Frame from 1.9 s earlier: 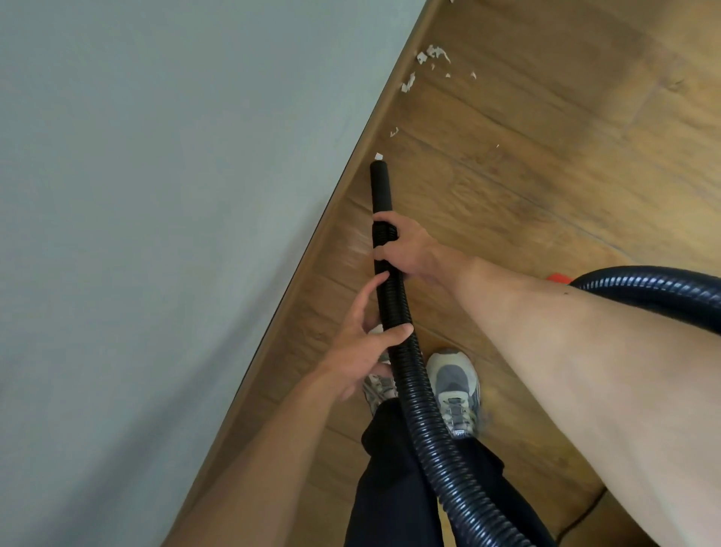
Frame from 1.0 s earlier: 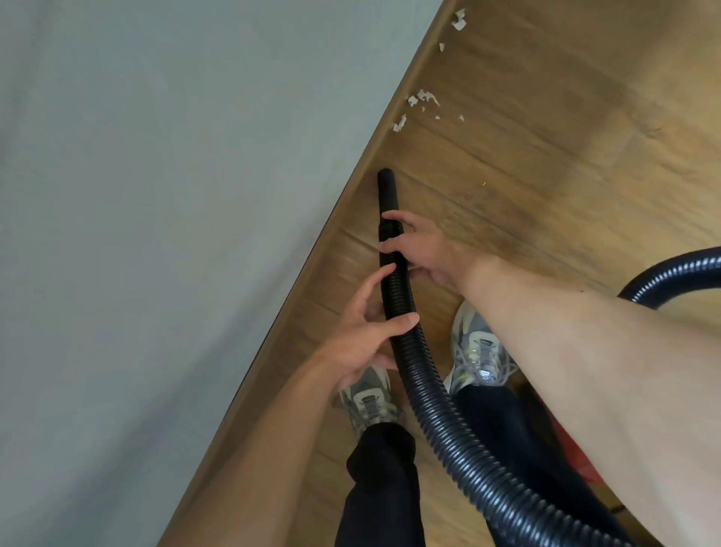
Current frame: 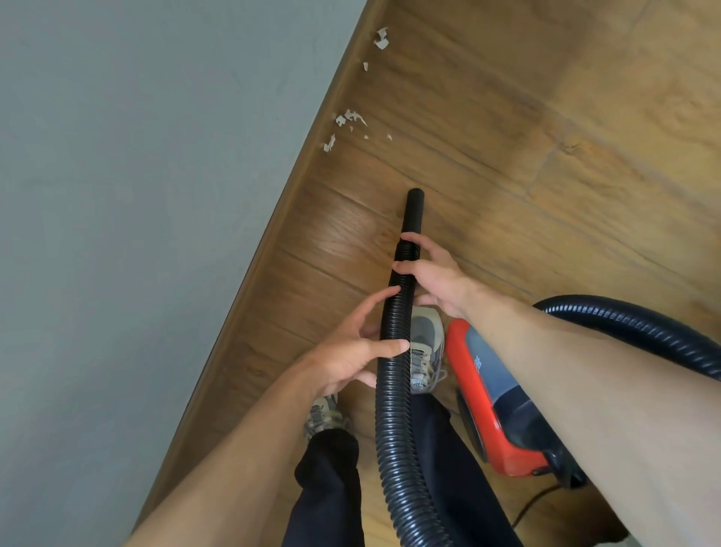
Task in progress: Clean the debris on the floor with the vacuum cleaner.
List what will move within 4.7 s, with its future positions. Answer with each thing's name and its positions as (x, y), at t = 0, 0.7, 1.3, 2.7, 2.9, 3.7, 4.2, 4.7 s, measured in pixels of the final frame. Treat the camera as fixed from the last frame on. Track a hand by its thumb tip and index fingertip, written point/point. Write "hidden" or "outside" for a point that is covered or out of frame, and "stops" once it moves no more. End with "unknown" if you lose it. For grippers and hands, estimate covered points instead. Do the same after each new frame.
black ribbed vacuum hose with nozzle: (397, 312) (337, 280) (350, 265) (411, 258) (411, 245) (373, 224) (377, 196) (391, 164)
left hand: (409, 349)/(404, 289) (358, 314)/(338, 255) (373, 296)/(353, 240) (431, 288)/(417, 231) (434, 275)/(419, 216) (397, 253)/(381, 193) (405, 220)/(386, 166) (425, 179)/(402, 130)
right hand: (392, 267)/(398, 234) (324, 237)/(316, 202) (337, 223)/(324, 188) (399, 212)/(394, 178) (400, 199)/(401, 166) (357, 178)/(363, 146) (363, 153)/(363, 120) (375, 122)/(368, 90)

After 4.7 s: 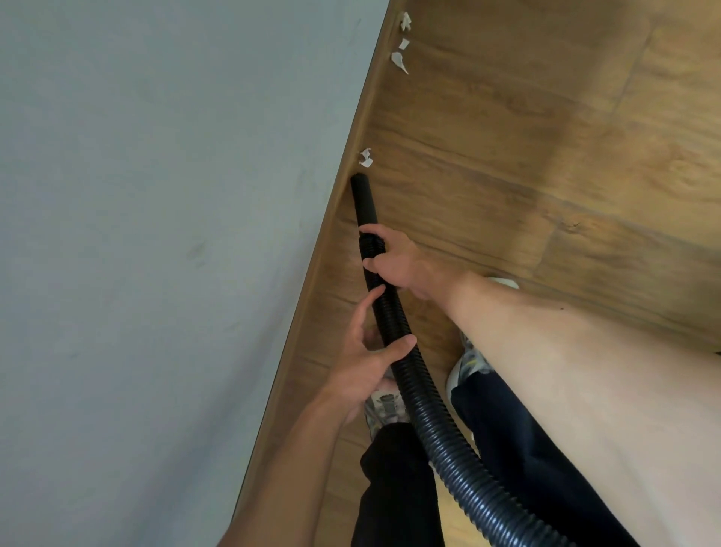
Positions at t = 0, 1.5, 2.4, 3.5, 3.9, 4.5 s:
black ribbed vacuum hose with nozzle: (389, 309) (459, 191) (452, 149) (482, 98) (505, 83) (481, 93)
left hand: (421, 340)/(393, 285) (499, 202)/(467, 152) (489, 163)/(461, 107) (532, 100)/(505, 51) (558, 80)/(529, 35) (531, 86)/(498, 44)
right hand: (369, 262)/(358, 227) (436, 137)/(422, 103) (430, 96)/(419, 65) (443, 57)/(431, 29) (466, 43)/(451, 16) (439, 49)/(426, 24)

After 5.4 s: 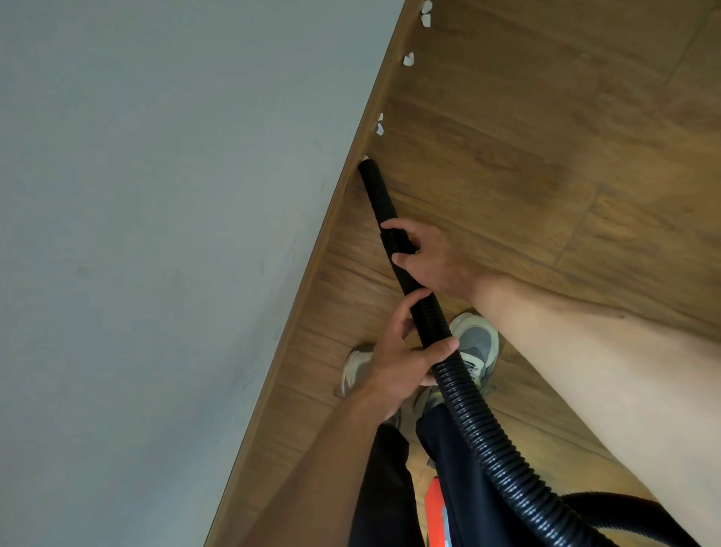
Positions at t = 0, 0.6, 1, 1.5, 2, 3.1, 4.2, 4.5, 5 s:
black ribbed vacuum hose with nozzle: (428, 315) (439, 306) (447, 309) (437, 306) (448, 311) (478, 292) (470, 296) (480, 307) (501, 305)
left hand: (459, 340)/(435, 286) (472, 330)/(447, 277) (484, 334)/(459, 281) (470, 329)/(444, 277) (481, 339)/(457, 283) (511, 313)/(482, 263) (503, 319)/(474, 268) (513, 329)/(487, 279) (540, 331)/(521, 276)
right hand: (397, 253)/(379, 223) (409, 246)/(386, 217) (416, 246)/(395, 217) (405, 245)/(386, 216) (416, 252)/(394, 222) (434, 242)/(406, 216) (432, 242)/(406, 218) (443, 254)/(417, 226) (469, 236)/(454, 206)

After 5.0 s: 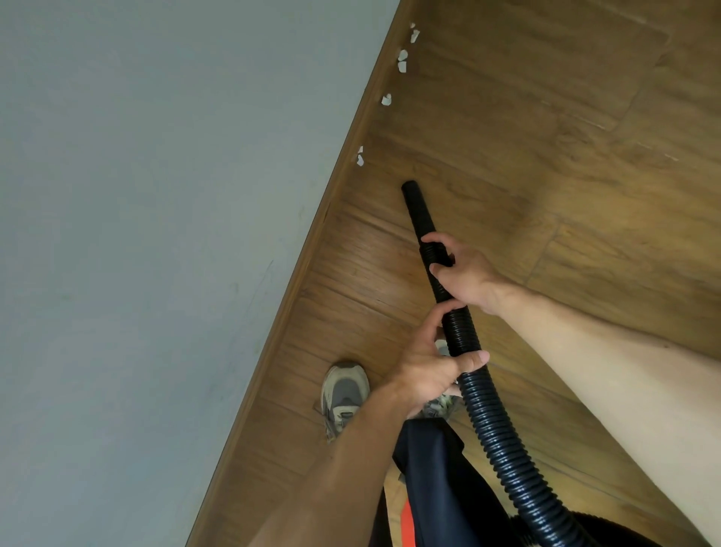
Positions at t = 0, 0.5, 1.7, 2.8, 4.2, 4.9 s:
black ribbed vacuum hose with nozzle: (458, 327) (446, 316) (417, 272) (439, 216) (475, 162) (505, 128)
left hand: (489, 352)/(473, 301) (480, 342)/(462, 290) (447, 285)/(430, 240) (473, 224)/(457, 176) (519, 173)/(493, 121) (550, 136)/(534, 81)
right hand: (434, 262)/(422, 234) (422, 252)/(408, 225) (398, 207)/(380, 180) (409, 155)/(396, 126) (429, 118)/(420, 79) (459, 85)/(443, 47)

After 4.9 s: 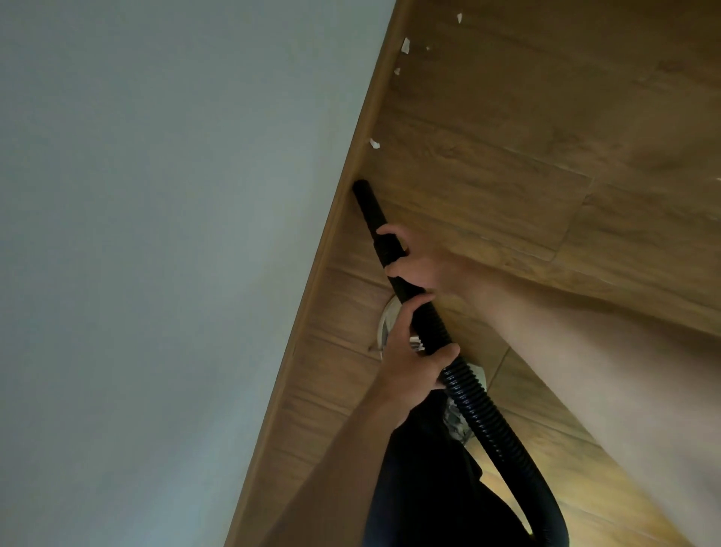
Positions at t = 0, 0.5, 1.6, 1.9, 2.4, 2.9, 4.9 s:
black ribbed vacuum hose with nozzle: (428, 323) (435, 300) (485, 251) (486, 231) (480, 184) (507, 172) (510, 208)
left hand: (460, 347)/(444, 296) (464, 321)/(454, 268) (509, 268)/(502, 218) (511, 246)/(502, 193) (507, 199)/(502, 146) (533, 188)/(531, 132) (553, 220)/(539, 166)
right hand: (391, 268)/(377, 228) (400, 234)/(388, 196) (451, 177)/(428, 145) (452, 155)/(428, 125) (447, 105)/(427, 77) (483, 95)/(465, 62) (453, 144)/(440, 108)

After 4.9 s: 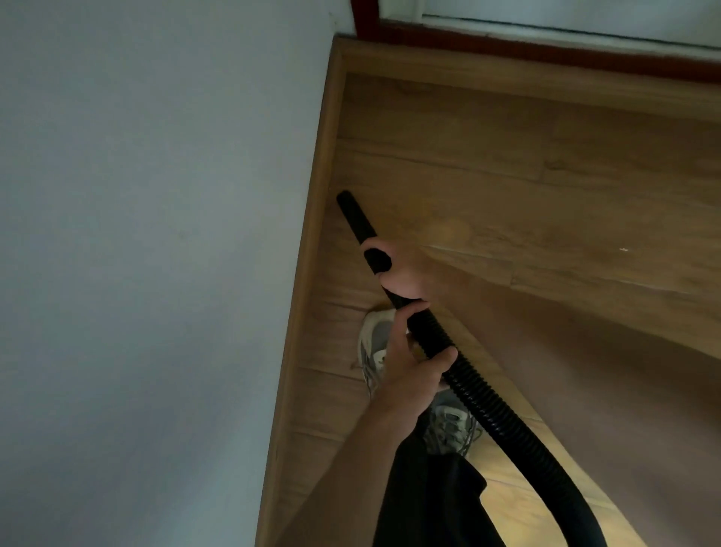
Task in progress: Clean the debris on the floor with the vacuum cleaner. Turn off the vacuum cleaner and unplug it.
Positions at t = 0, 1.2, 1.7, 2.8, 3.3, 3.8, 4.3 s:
black ribbed vacuum hose with nozzle: (427, 330) hidden hidden outside outside outside outside

